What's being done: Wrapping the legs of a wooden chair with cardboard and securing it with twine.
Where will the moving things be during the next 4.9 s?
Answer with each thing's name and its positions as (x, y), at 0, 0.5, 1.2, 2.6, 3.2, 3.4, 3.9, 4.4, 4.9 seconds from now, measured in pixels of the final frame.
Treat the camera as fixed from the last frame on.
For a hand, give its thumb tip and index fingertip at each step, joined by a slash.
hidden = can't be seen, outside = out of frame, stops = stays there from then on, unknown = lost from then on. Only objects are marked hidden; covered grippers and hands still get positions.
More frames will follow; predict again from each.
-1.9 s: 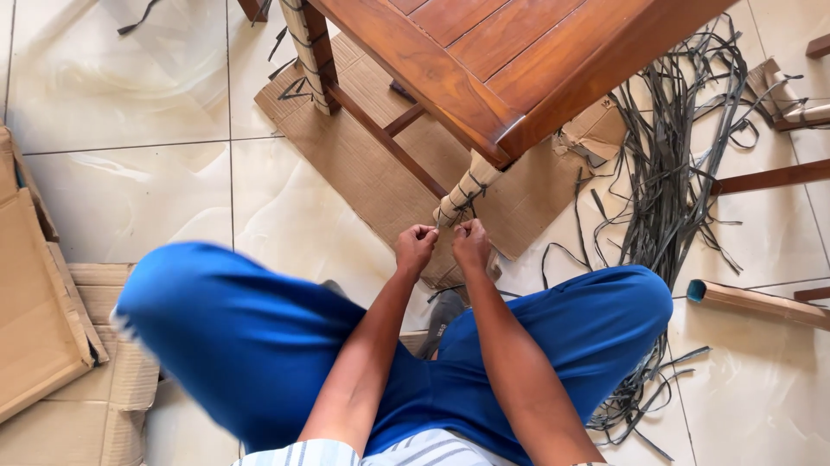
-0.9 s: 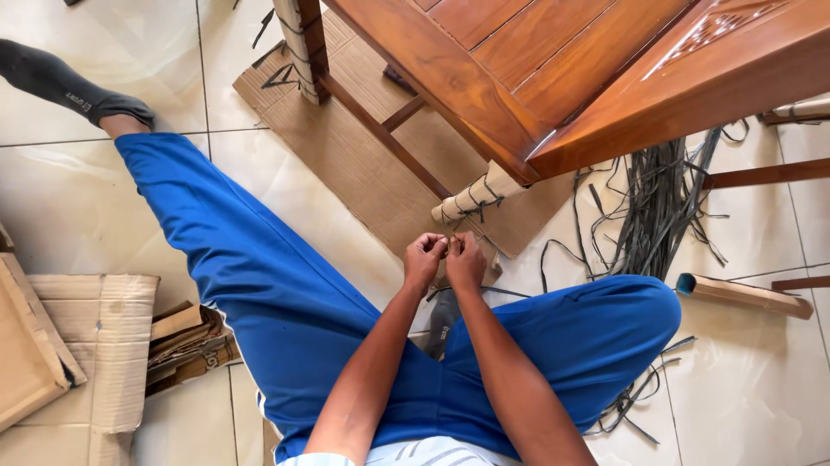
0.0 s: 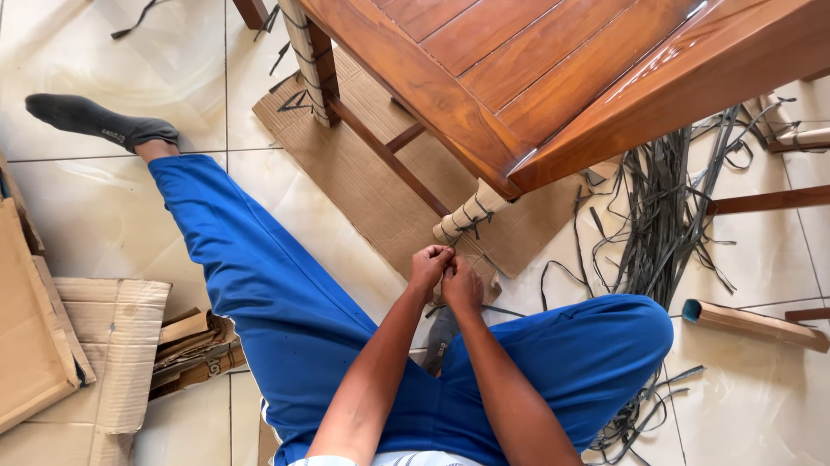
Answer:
dark twine strip: (451, 243) (449, 239) (449, 236) stops
left hand: (453, 250)/(453, 248) (446, 255)/(442, 251) (440, 256)/(440, 247) (438, 229)/(436, 234) (434, 229)/(433, 233) (435, 233)/(434, 234) (438, 251)/(439, 241) (438, 243)/(436, 243) (431, 235)/(436, 233)
right hand: (451, 266)/(448, 268) (454, 244)/(455, 243) (445, 240)/(446, 241) (445, 238)/(446, 241) (443, 239)/(441, 240) (444, 238)/(442, 240) (445, 246)/(442, 249) (453, 245)/(451, 243) (458, 242)/(454, 242)

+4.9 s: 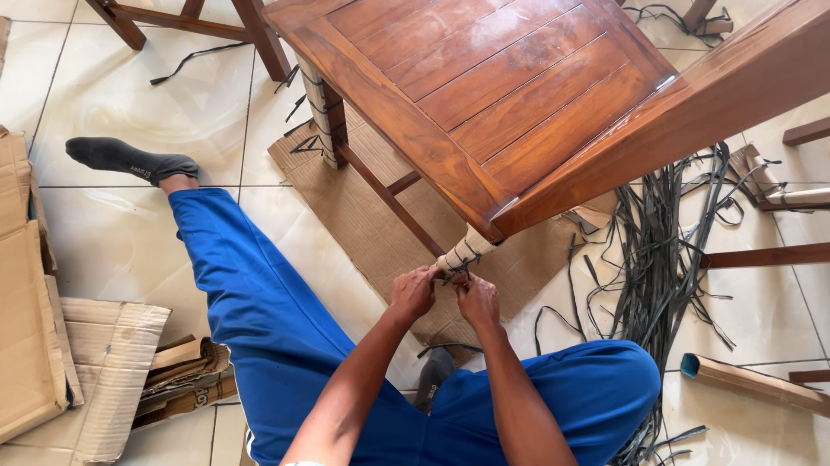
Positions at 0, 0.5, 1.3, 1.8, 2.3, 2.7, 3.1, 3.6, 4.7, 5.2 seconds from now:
right hand: (459, 286)/(456, 286) (462, 284)/(464, 285) (461, 286)/(460, 283) (462, 287)/(461, 284) (441, 289)/(437, 283) stops

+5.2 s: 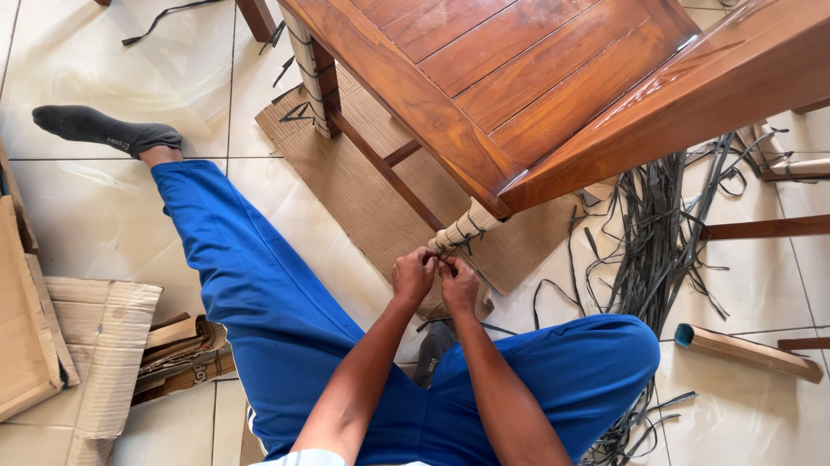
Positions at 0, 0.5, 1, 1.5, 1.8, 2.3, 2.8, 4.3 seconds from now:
left hand: (433, 260)/(436, 255) (429, 249)/(433, 246) (438, 255)/(435, 254) (444, 258)/(444, 256) (444, 258)/(444, 255) (405, 300)/(400, 293) (388, 283)/(387, 276) (377, 283)/(379, 277)
right hand: (441, 265)/(440, 261) (455, 262)/(459, 258) (453, 267)/(457, 265) (446, 272)/(445, 269) (443, 273)/(442, 272) (426, 283)/(424, 279) (395, 277)/(391, 274) (377, 286)/(377, 290)

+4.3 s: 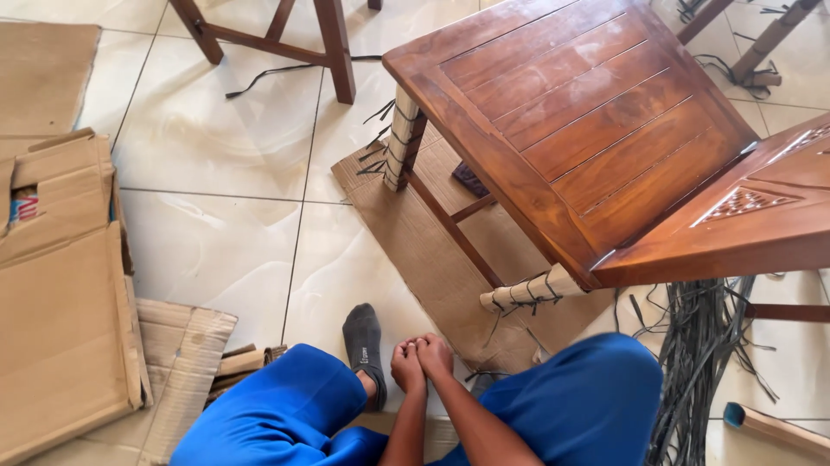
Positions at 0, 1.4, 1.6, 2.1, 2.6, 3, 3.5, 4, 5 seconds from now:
dark twine strip: (619, 311) (619, 311) (620, 376) (581, 367) (509, 374) (540, 353) (522, 334) (452, 275) (474, 314)
left hand: (421, 337)/(423, 332) (525, 426)/(528, 420) (531, 442)/(533, 437) (532, 417)/(533, 407) (502, 365)/(499, 366) (464, 331)/(461, 327) (470, 306)/(467, 294) (468, 303)/(470, 284) (465, 309)/(469, 295)
right hand: (421, 341)/(419, 344) (559, 414)/(557, 407) (584, 424)/(587, 415) (562, 399)/(566, 382) (518, 392)/(519, 382) (545, 372)/(541, 373) (540, 319)/(539, 324) (502, 288)/(497, 281) (496, 316)/(497, 309)

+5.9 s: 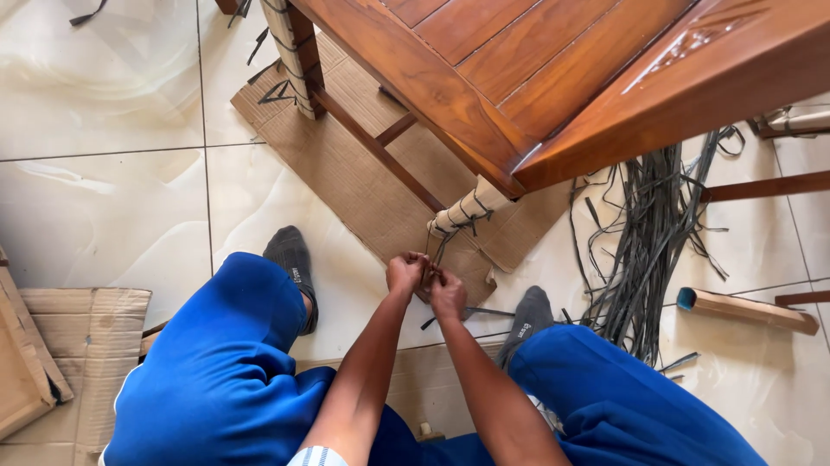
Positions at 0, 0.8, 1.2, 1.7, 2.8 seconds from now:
right hand: (434, 274)/(434, 269) (459, 271)/(450, 277) (431, 250)/(437, 240) (435, 252)/(433, 240) (439, 255)/(439, 255)

